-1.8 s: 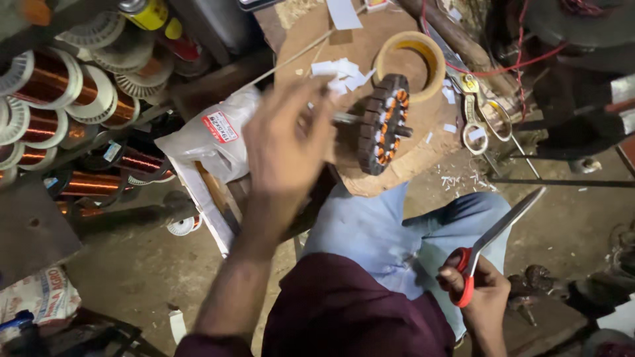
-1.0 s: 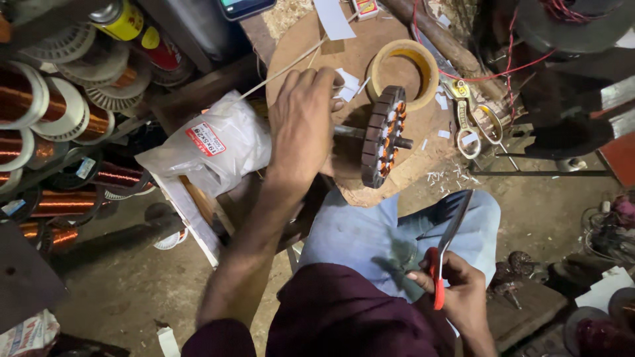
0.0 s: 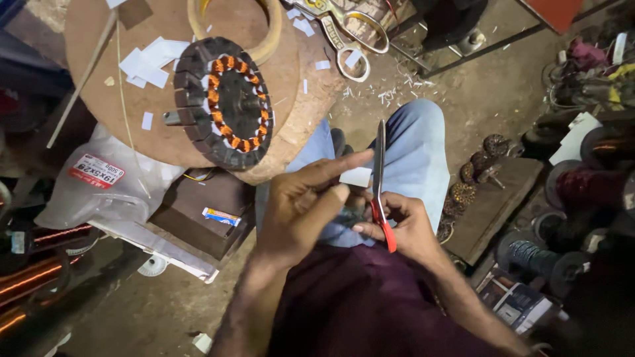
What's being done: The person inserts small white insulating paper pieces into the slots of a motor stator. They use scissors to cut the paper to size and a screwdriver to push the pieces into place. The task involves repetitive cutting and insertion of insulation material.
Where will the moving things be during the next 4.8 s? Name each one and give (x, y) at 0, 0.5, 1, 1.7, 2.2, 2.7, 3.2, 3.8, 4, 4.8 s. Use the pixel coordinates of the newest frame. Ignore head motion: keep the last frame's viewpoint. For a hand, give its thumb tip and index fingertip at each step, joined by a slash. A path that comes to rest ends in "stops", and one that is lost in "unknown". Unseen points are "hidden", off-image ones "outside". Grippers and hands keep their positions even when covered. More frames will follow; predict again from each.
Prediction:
red-handled scissors: (378, 196) (394, 199) (395, 199) (398, 209) (400, 214) (395, 214) (407, 206) (392, 213) (396, 217) (380, 211)
small white insulating paper piece: (355, 178) (393, 157) (394, 154) (393, 157) (389, 161) (384, 160) (391, 160) (382, 158) (379, 161) (369, 156)
left hand: (347, 190)/(361, 156) (389, 166)/(384, 141) (389, 163)/(385, 143) (390, 170)/(384, 148) (381, 173)/(375, 156) (380, 172)/(372, 150) (384, 167)/(373, 149) (380, 171)/(373, 151) (374, 172)/(369, 154) (366, 165)/(357, 146)
right hand: (359, 230)/(368, 216) (372, 258)/(375, 213) (373, 247)/(387, 223) (384, 272)/(373, 219) (395, 278)/(383, 240) (386, 274)/(386, 242) (392, 261)/(390, 240) (382, 275)/(375, 219) (392, 280)/(385, 246) (379, 266)/(375, 239)

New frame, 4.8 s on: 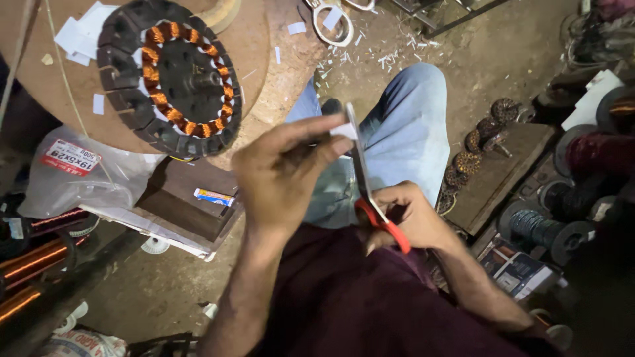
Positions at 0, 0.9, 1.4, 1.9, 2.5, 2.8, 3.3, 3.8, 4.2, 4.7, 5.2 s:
red-handled scissors: (365, 190) (305, 213) stops
small white insulating paper piece: (343, 131) (323, 164) (296, 154) (295, 156) (293, 159) (292, 161) (295, 166) (307, 175) (315, 182) (325, 183) (311, 179)
left hand: (342, 141)/(331, 119) (294, 167)/(299, 155) (263, 171)/(259, 153) (277, 173)/(272, 162) (277, 181)/(273, 168) (272, 169)/(263, 158) (285, 169)/(280, 163) (264, 196)/(265, 181) (294, 185)/(295, 170) (306, 192)/(303, 190) (302, 189)/(295, 186)
right hand: (366, 248)/(363, 219) (341, 152)/(346, 143) (316, 145)/(316, 139) (316, 153)/(306, 142) (313, 152)/(306, 147) (316, 152)/(312, 147) (303, 174)/(303, 162) (351, 148)/(357, 149) (333, 186)/(333, 170) (337, 187)/(341, 177) (331, 181)/(323, 170)

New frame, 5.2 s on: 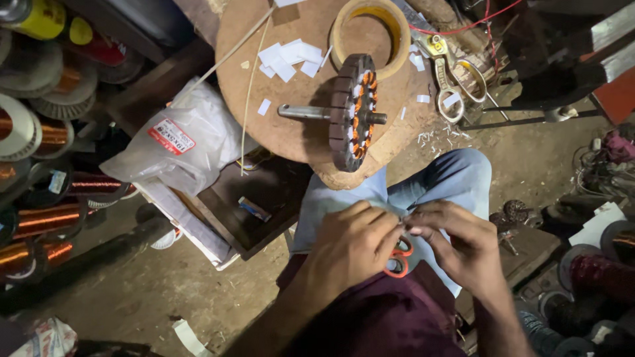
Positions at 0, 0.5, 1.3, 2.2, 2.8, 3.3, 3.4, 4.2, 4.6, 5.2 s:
motor stator with copper windings: (353, 113) (353, 113) (353, 113) (366, 98) (368, 102) (371, 104) (370, 104) (360, 100) (360, 101) (367, 104)
small white insulating paper piece: (405, 222) (399, 215) (383, 178) (367, 96) (379, 98) (378, 108) (377, 107) (372, 104) (366, 106) (373, 100)
left hand: (401, 229)/(395, 224) (388, 217)/(386, 208) (353, 183)/(343, 164) (372, 141)/(336, 71) (373, 145)/(342, 82) (369, 149)/(341, 94) (368, 150)/(339, 97) (358, 139)/(329, 86) (361, 147)/(335, 97) (375, 153)/(346, 89)
right hand: (415, 229)/(413, 218) (408, 223)/(409, 211) (392, 191)/(397, 169) (388, 95)/(376, 71) (395, 104)/(405, 73) (391, 100)/(397, 98) (390, 99)/(395, 99) (383, 115)/(386, 104) (389, 113)/(375, 100) (390, 120)/(390, 100)

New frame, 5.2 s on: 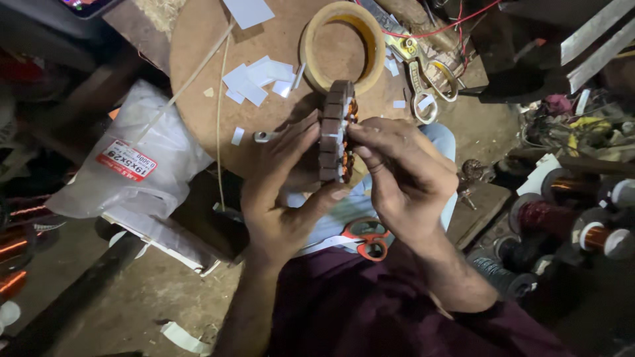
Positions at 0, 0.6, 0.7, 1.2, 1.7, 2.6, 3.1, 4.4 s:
red-handled scissors: (345, 239) (345, 239) (345, 239) (344, 236) (353, 240) (430, 212) (427, 213) (434, 232)
small white insulating paper piece: hidden hidden hidden hidden (250, 114) (480, 177) (473, 178) (479, 187)
left hand: (351, 187)/(313, 124) (343, 191)/(320, 131) (341, 189)/(316, 133) (262, 98)/(241, 71) (249, 130)/(233, 116) (477, 185)/(471, 160) (474, 185)/(472, 165) (475, 200)/(472, 180)
right hand: (362, 147)/(361, 130) (371, 179)/(352, 139) (363, 177)/(344, 134) (379, 237)/(355, 214) (400, 251)/(367, 228) (425, 274)/(418, 219) (422, 264)/(431, 238) (447, 299)/(438, 265)

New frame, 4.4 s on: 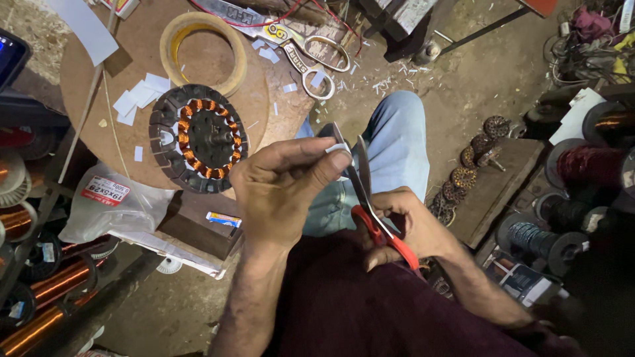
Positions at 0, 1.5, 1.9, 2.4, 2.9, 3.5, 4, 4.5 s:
red-handled scissors: (367, 201) (263, 230) (304, 210) stops
motor stator with copper windings: (198, 139) (198, 139) (198, 139) (198, 139) (198, 139) (196, 136) (188, 133) (186, 131)
small white insulating paper piece: (337, 149) (329, 183) (315, 179) (296, 202) (258, 215) (202, 151) (175, 154) (159, 143)
left hand: (337, 163)/(328, 143) (315, 187)/(318, 171) (297, 199)/(292, 183) (275, 215)/(270, 210) (258, 230)/(245, 225) (196, 194)/(140, 170) (203, 183)/(161, 155) (211, 178)/(169, 153)
right hand: (368, 269)/(365, 236) (333, 226)/(321, 209) (334, 173)/(337, 160) (318, 190)/(312, 179) (280, 225)/(267, 205) (216, 158)/(205, 138) (200, 149)/(168, 149) (192, 145)/(150, 142)

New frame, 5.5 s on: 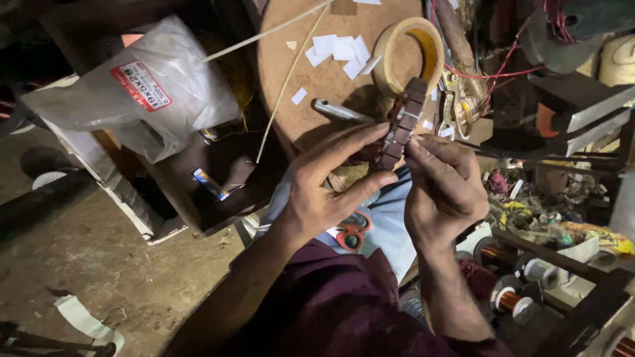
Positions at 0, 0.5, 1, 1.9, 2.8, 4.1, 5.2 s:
red-handled scissors: (343, 231) (343, 231) (343, 231) (332, 235) (421, 247) (425, 262) (432, 255)
motor stator with copper windings: (400, 127) (401, 127) (393, 138) stops
small white insulating paper piece: hidden hidden (316, 54) (317, 46) (445, 204) (440, 216) (445, 220)
right hand: (412, 158)/(416, 144) (419, 158)/(423, 141) (409, 210)/(411, 192) (360, 253)/(355, 229) (402, 288)/(409, 259) (416, 324)/(412, 288) (413, 301)/(407, 270)

